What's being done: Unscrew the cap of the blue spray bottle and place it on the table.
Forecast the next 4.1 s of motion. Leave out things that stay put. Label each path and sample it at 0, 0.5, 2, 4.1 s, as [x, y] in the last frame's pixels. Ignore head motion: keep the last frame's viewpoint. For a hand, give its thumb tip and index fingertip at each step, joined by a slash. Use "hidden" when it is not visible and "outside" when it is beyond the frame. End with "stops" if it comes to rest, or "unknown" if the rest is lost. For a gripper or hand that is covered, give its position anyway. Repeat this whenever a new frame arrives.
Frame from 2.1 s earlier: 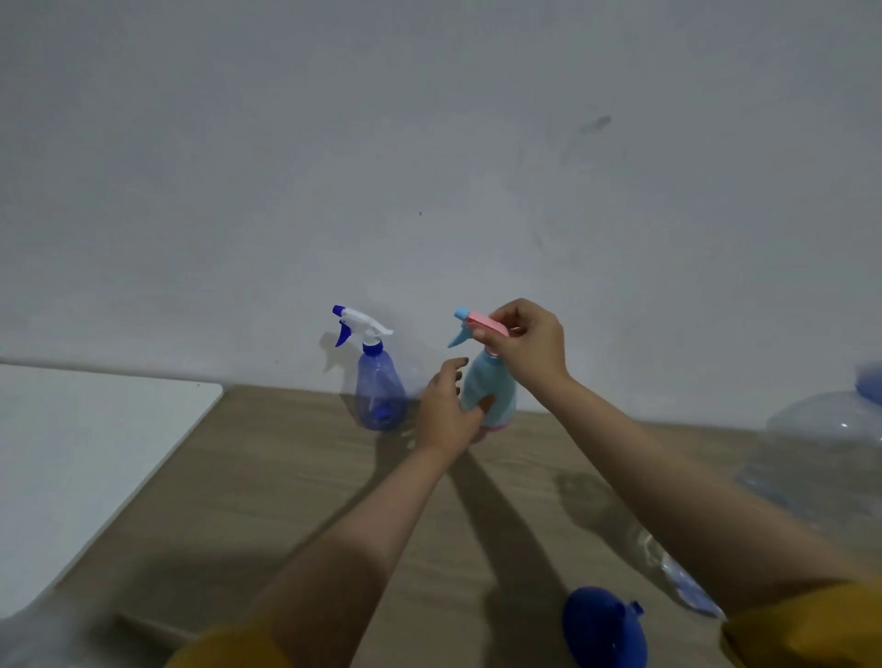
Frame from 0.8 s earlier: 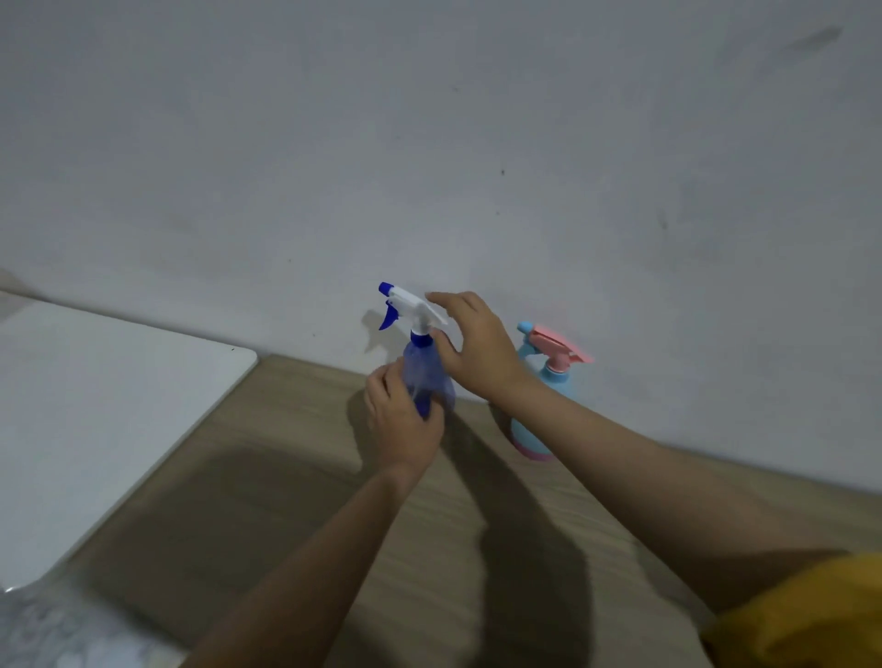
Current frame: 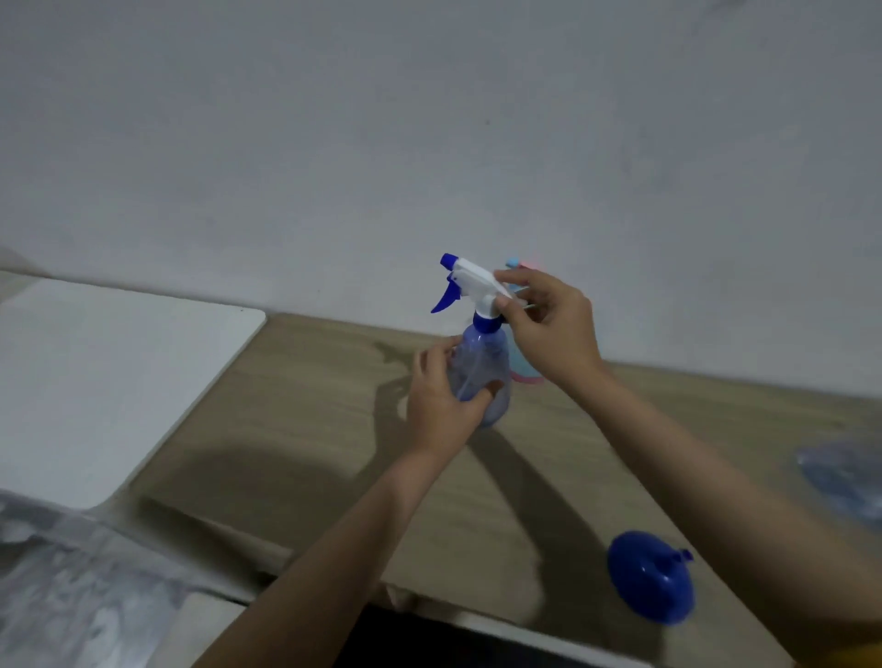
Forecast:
translucent blue spray bottle body: [481, 375] [566, 537] [554, 532] [556, 523]
white and blue spray nozzle: [475, 284] [574, 456] [580, 451] [588, 479]
left hand: [494, 386]/[460, 346] [593, 565]/[550, 498] [578, 572]/[542, 500] [579, 550]/[559, 503]
right hand: [501, 299]/[493, 277] [606, 481]/[602, 444] [568, 497]/[582, 490] [570, 504]/[590, 487]

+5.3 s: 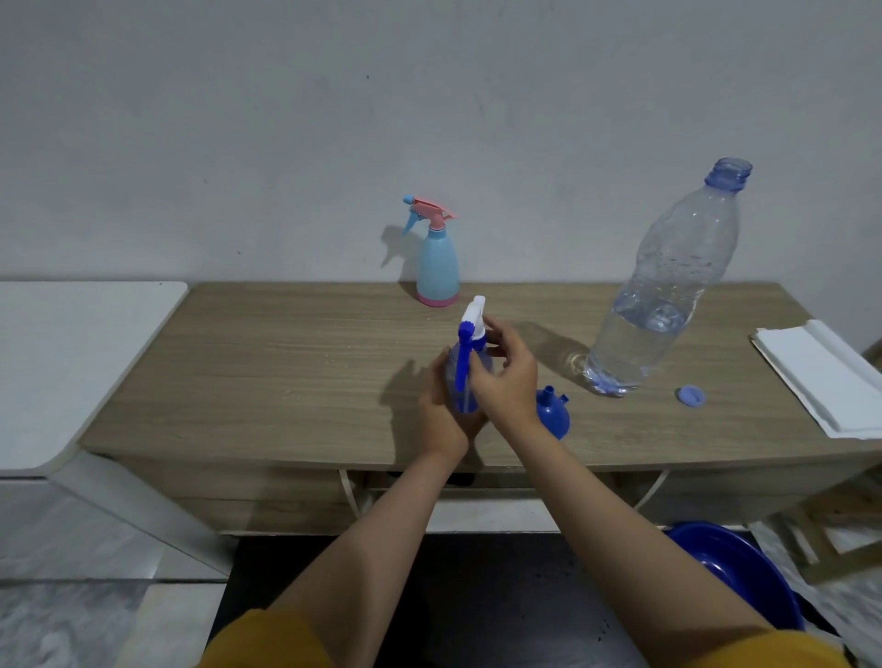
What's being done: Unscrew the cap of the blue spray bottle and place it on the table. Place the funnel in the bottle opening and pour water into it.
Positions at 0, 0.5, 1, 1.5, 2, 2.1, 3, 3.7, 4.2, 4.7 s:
translucent blue spray bottle body: [462, 380] [470, 383] [449, 370] [435, 373] stops
white and blue spray nozzle: [471, 326] [482, 311] [572, 160] [490, 345] [484, 358] stops
blue plastic funnel: [551, 413] [551, 413] [551, 413] [551, 413] [551, 413] [551, 413] [544, 369] [441, 285] [426, 308] [427, 311]
left hand: [481, 392]/[463, 356] [489, 399]/[459, 363] [477, 397]/[431, 349] [463, 397]/[416, 349] stops
right hand: [461, 350]/[473, 325] [477, 329]/[485, 309] [554, 186]/[569, 189] [494, 360]/[517, 357] [489, 363]/[519, 361] [497, 368]/[526, 367] [541, 389]/[545, 346] [445, 317]/[473, 281] [422, 339]/[459, 295] [421, 333]/[460, 295]

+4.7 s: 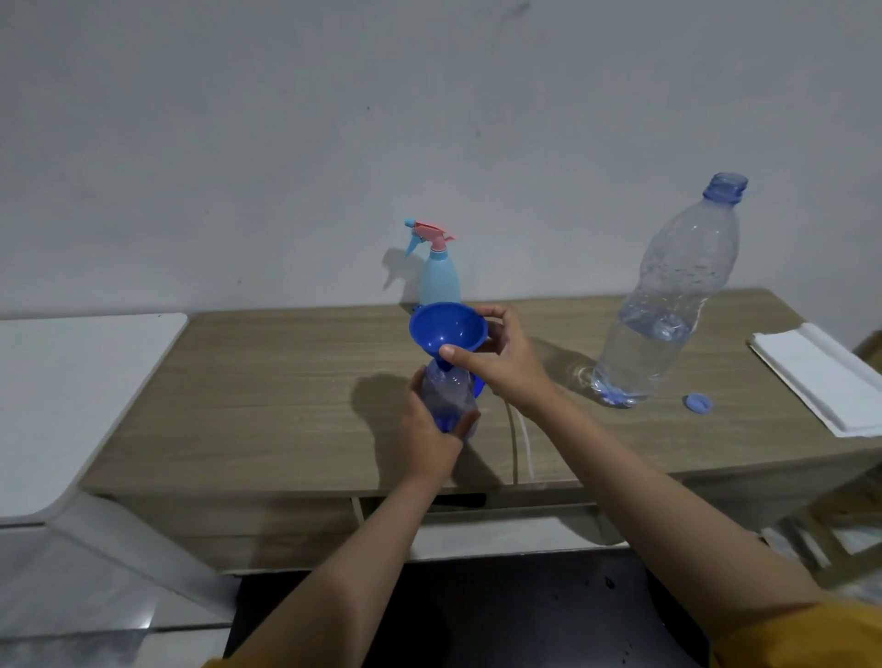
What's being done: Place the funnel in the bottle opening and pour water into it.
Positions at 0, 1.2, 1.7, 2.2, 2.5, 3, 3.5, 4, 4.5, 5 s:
blue plastic funnel: [448, 331] [455, 328] [463, 326] [467, 325] [465, 327] stops
large clear water bottle: [670, 293] [670, 293] [656, 298] [664, 362] [678, 388] [682, 408] [685, 405] [691, 395] [673, 391] [626, 353]
left hand: [478, 414]/[428, 368] [485, 332]/[413, 312] [494, 335]/[427, 310] [502, 335]/[447, 306] [501, 339]/[447, 304] [500, 343]/[438, 301] [503, 346]/[444, 301] [507, 342]/[448, 297] [503, 339]/[448, 296] [498, 338]/[443, 299]
right hand: [437, 352]/[472, 313] [662, 273]/[761, 227] [626, 270]/[691, 177] [582, 316]/[561, 206] [575, 351]/[523, 259] [561, 370]/[502, 284] [554, 373]/[495, 289] [559, 374]/[496, 296] [555, 364]/[494, 277] [564, 308]/[560, 193]

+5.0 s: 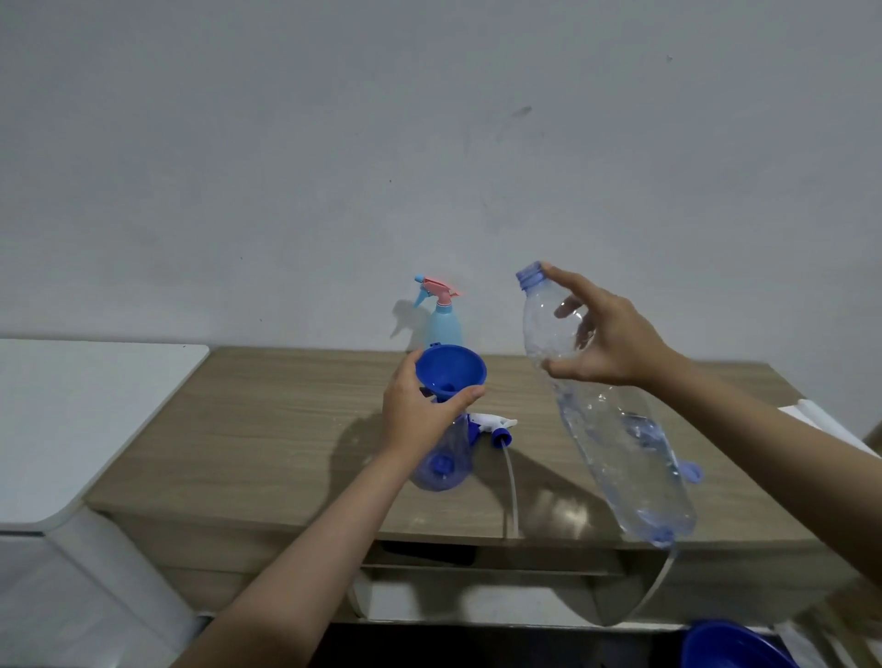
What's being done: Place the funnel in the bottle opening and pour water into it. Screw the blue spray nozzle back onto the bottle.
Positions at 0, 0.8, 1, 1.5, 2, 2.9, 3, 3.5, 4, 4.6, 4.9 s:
translucent blue spray bottle body: [444, 456] [444, 456] [444, 456] [444, 456] [449, 440] [447, 435] stops
white and blue spray nozzle: [492, 424] [492, 424] [492, 424] [492, 424] [492, 424] [492, 424] [492, 424] [490, 423] [493, 416] [483, 326] [494, 277]
blue plastic funnel: [449, 370] [475, 363] [476, 364] [450, 368] [422, 363] [577, 485] [571, 492] [549, 479] stops
large clear water bottle: [604, 410] [603, 358] [603, 360] [604, 352] stops
left hand: [484, 387]/[436, 348] [486, 387]/[440, 348] [489, 389]/[441, 346] [482, 402]/[415, 346] [469, 424]/[439, 404] [462, 432]/[436, 404] stops
right hand: [544, 363]/[542, 263] [579, 330]/[655, 263] [575, 333]/[652, 265] [460, 342]/[469, 286] [418, 394]/[413, 333] [557, 502]/[602, 482] [549, 510]/[595, 487] [496, 440]/[499, 424] [502, 418]/[506, 406] [489, 339]/[493, 307] [500, 296]/[513, 253]

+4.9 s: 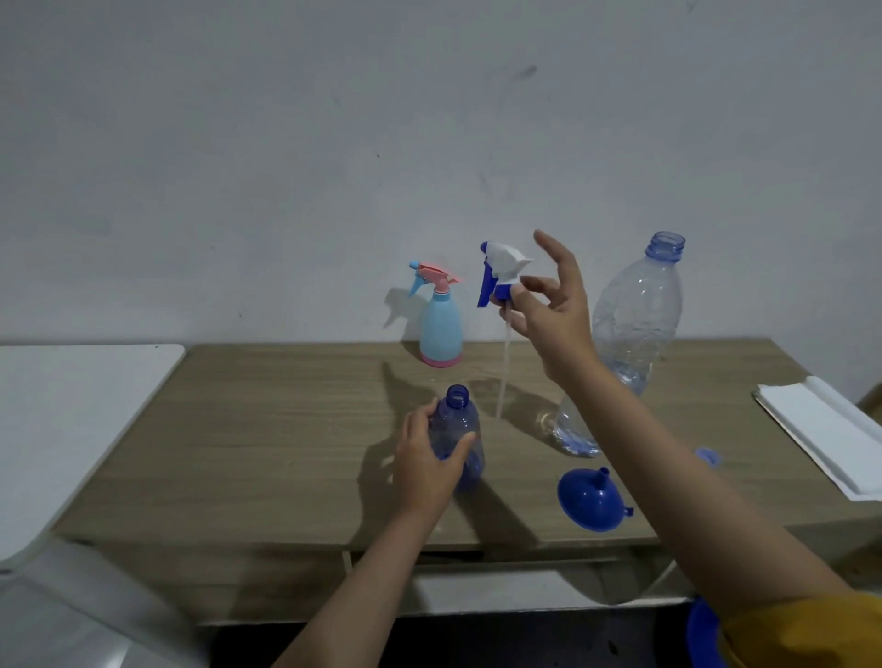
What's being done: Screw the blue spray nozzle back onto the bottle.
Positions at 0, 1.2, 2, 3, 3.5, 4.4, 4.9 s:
translucent blue spray bottle body: [456, 432] [455, 436] [456, 441] [449, 440] [447, 439] [447, 440] [439, 445]
white and blue spray nozzle: [503, 264] [464, 341] [454, 364] [469, 365] stops
left hand: [471, 438]/[441, 408] [475, 435]/[441, 405] [471, 437]/[439, 408] [467, 436]/[439, 411] [462, 441]/[438, 412] [464, 453]/[444, 407] [461, 455]/[440, 410]
right hand: [514, 288]/[529, 239] [466, 379]/[468, 352] [460, 401]/[463, 353] [446, 406]/[461, 386] [441, 405]/[463, 386] [445, 404]/[457, 384] [433, 392]/[495, 362]

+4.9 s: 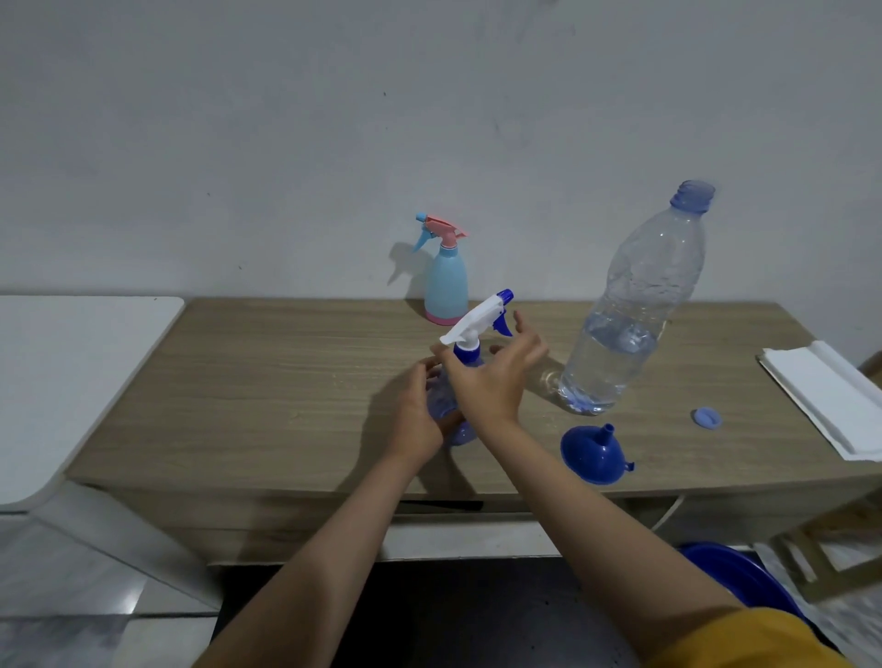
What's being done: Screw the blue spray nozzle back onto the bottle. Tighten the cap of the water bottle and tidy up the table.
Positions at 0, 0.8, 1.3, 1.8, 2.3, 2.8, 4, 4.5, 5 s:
translucent blue spray bottle body: [446, 399] [501, 525] [457, 525] [467, 495] [402, 415] [365, 317] [373, 283] stops
white and blue spray nozzle: [477, 321] [413, 422] [372, 422] [403, 387] [380, 301] [342, 230] [354, 218] stops
left hand: [467, 410]/[447, 365] [329, 460]/[266, 439] [326, 473]/[255, 444] [360, 459]/[306, 423] [407, 415]/[366, 368] [378, 314]/[347, 283] [401, 298]/[363, 275] [561, 336]/[525, 289] [714, 315]/[641, 226]
right hand: [441, 346]/[505, 317] [412, 453]/[400, 434] [357, 460]/[362, 435] [381, 411]/[382, 388] [371, 293]/[388, 290] [364, 235]/[356, 223] [404, 247]/[392, 230] [598, 404]/[592, 393] [706, 438]/[715, 390]

